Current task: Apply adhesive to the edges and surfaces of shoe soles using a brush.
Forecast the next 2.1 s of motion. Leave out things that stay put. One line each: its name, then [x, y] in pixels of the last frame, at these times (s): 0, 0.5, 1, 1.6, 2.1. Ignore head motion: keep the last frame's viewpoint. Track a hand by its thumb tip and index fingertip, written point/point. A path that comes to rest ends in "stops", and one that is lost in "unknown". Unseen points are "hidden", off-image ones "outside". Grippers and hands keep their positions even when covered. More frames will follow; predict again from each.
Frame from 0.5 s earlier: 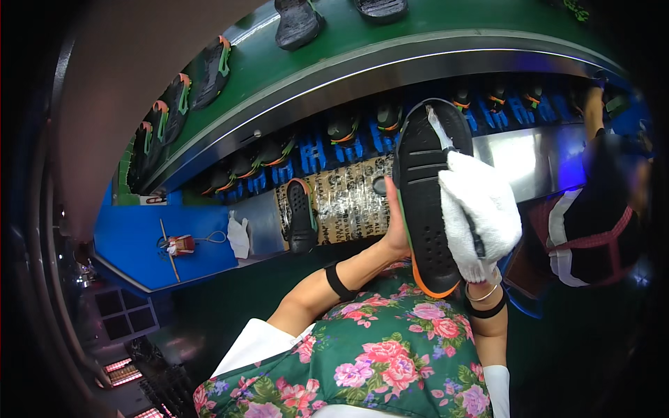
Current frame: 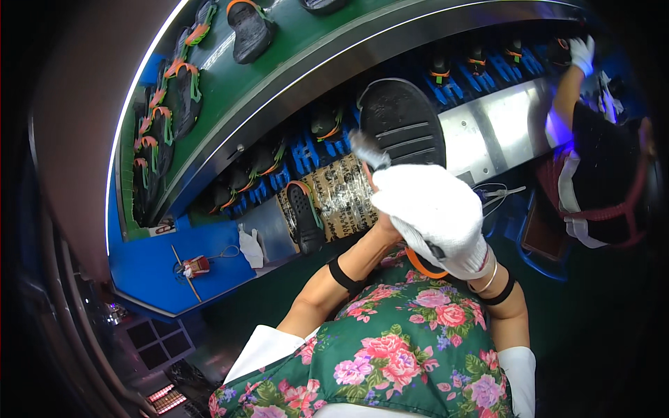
black shoe sole with orange heel trim: [408, 162] [400, 168] [385, 163] [394, 163] [405, 163]
small adhesive brush: [374, 157] [393, 137] [374, 191] [400, 144] [408, 145]
left hand: [357, 172]/[412, 155] [369, 164]/[415, 151] [367, 164]/[415, 156] [347, 152]/[396, 135] [359, 152]/[411, 141]
right hand: [408, 223]/[390, 199] [424, 208]/[412, 192] [405, 226]/[394, 217] [426, 198]/[414, 183] [434, 191]/[428, 175]

